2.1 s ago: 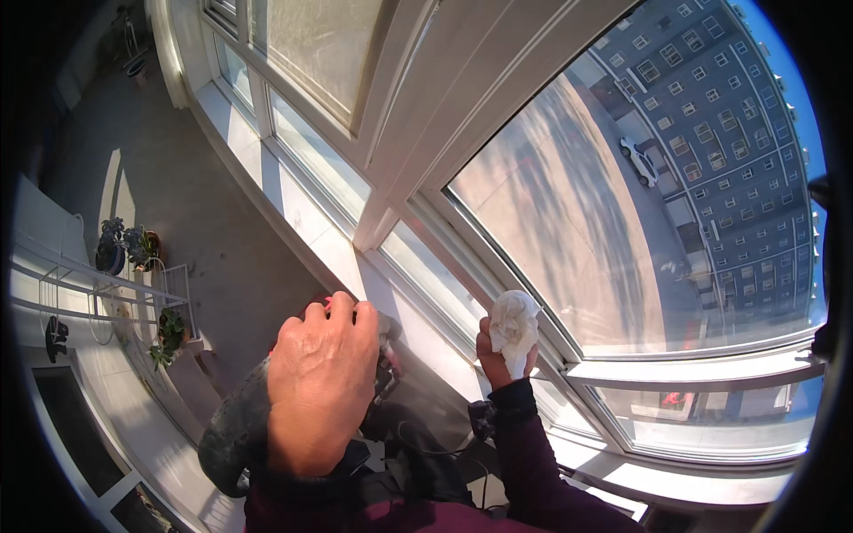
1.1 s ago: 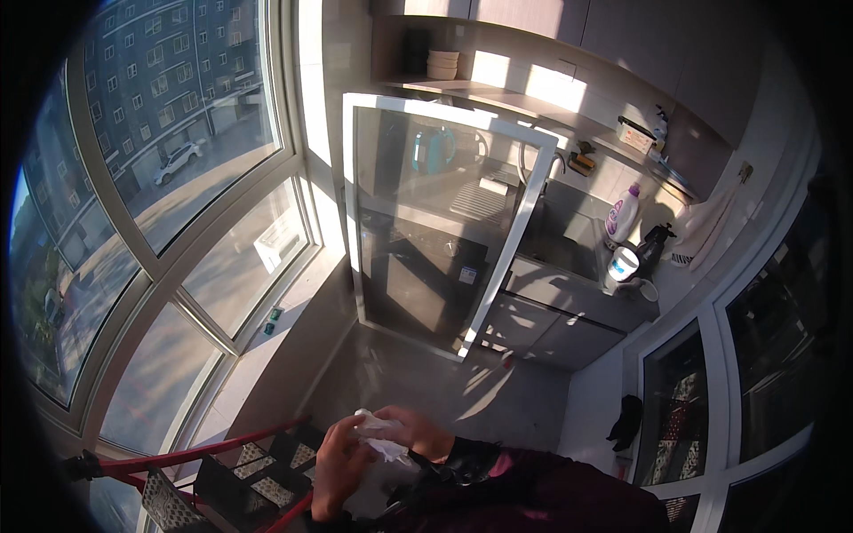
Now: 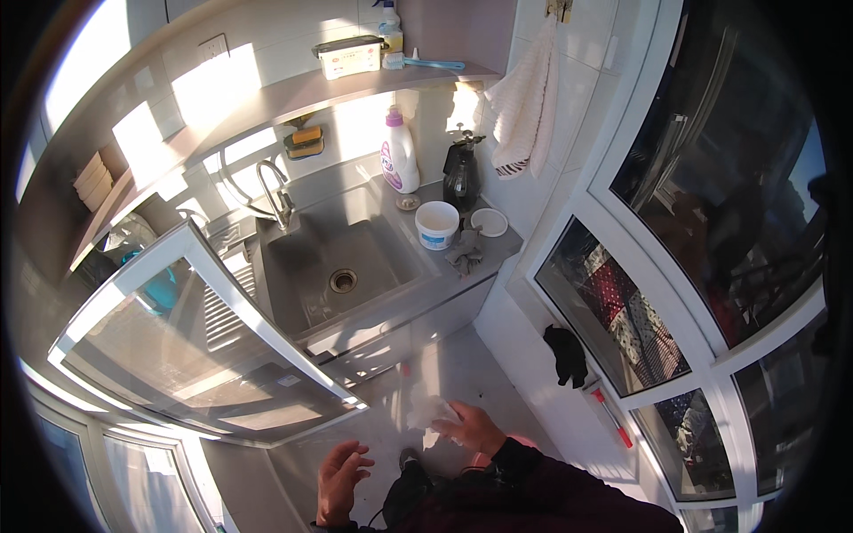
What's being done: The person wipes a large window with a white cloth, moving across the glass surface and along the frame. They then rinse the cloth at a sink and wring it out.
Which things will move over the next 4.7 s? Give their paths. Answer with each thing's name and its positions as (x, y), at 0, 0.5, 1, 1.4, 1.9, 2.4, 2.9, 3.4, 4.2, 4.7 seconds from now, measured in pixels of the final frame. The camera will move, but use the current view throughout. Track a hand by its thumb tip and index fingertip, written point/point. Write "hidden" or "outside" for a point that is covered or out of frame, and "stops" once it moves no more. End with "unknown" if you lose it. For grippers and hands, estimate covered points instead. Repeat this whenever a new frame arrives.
crumpled white cloth: (433, 417) (503, 285) (500, 218) (486, 219) stops
grey-pink rag: (465, 252) (465, 252) (465, 252) (465, 252) (465, 252) (438, 253) (348, 270) (332, 282) (335, 259) (324, 240)
left hand: (357, 455)/(358, 444) (365, 375)/(367, 369) (423, 310)/(422, 309) (402, 324)/(402, 322) (414, 303)/(414, 301) (397, 287)/(390, 284) (325, 301)/(328, 296) (315, 288)/(310, 274) (322, 256)/(318, 247) (303, 273)/(317, 281)
right hand: (433, 423)/(437, 419) (500, 297)/(504, 300) (500, 228)/(503, 233) (495, 247)/(505, 225) (480, 260)/(480, 251) (461, 222)/(455, 230) (369, 211)/(370, 226) (337, 236)/(337, 243) (328, 244)/(319, 247) (323, 236)/(322, 228)

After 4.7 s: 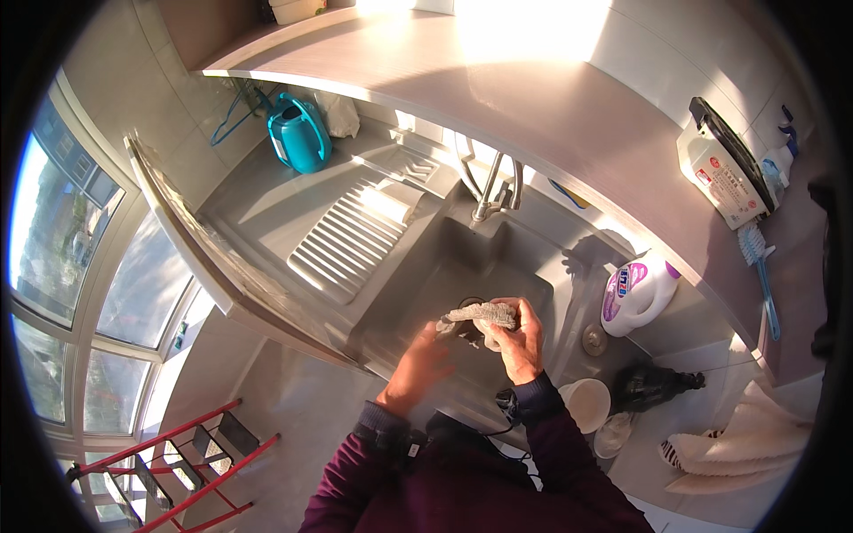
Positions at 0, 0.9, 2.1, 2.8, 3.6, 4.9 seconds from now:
grey-pink rag: (482, 318) (483, 321) (486, 265) (500, 262) (492, 254) (490, 244)
left hand: (428, 325)/(438, 329) (446, 319)/(455, 301) (473, 248)/(484, 249) (492, 242)/(499, 240) (488, 236)/(485, 230) (492, 236)/(496, 228)
right hand: (484, 321)/(493, 310) (526, 312)/(515, 306) (541, 213)/(527, 212) (558, 242)/(547, 242) (551, 245)/(542, 246) (495, 236)/(493, 239)

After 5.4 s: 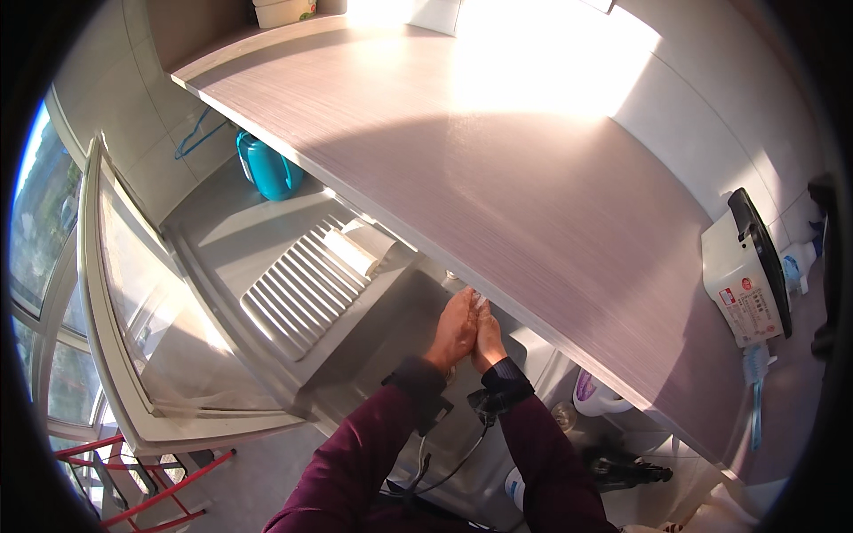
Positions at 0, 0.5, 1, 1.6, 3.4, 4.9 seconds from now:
grey-pink rag: (477, 304) (470, 311) (466, 312) (460, 317) hidden (365, 396)
left hand: (482, 306)/(482, 297) (465, 293)/(475, 291) (458, 310)/(467, 304) (454, 302)/(459, 310) (466, 328)/(468, 316) (361, 376)/(368, 376)
right hand: (481, 304)/(467, 301) (477, 309)/(466, 315) (483, 309)/(479, 304) (471, 303)/(460, 305) (471, 311)/(450, 319) (505, 287)/(510, 286)

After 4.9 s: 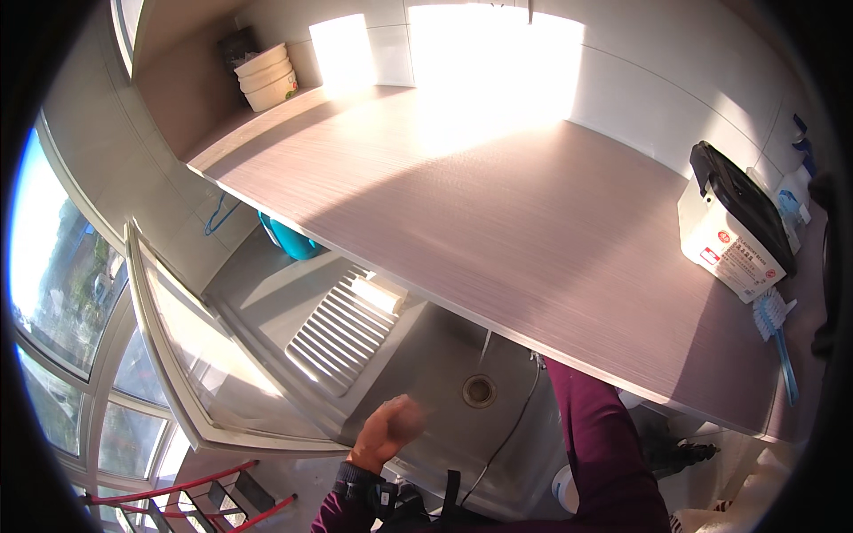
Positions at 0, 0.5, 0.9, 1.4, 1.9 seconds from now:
grey-pink rag: (405, 420) (399, 436) (344, 478) outside (279, 517)
left hand: (400, 403)/(406, 402) (392, 411)/(400, 415) (333, 469)/(350, 448) (238, 529)/(241, 518) (264, 518)/(254, 507)
right hand: (529, 301)/(534, 299) (568, 295)/(552, 302) (486, 483)/(481, 499) outside (281, 489)/(272, 503)

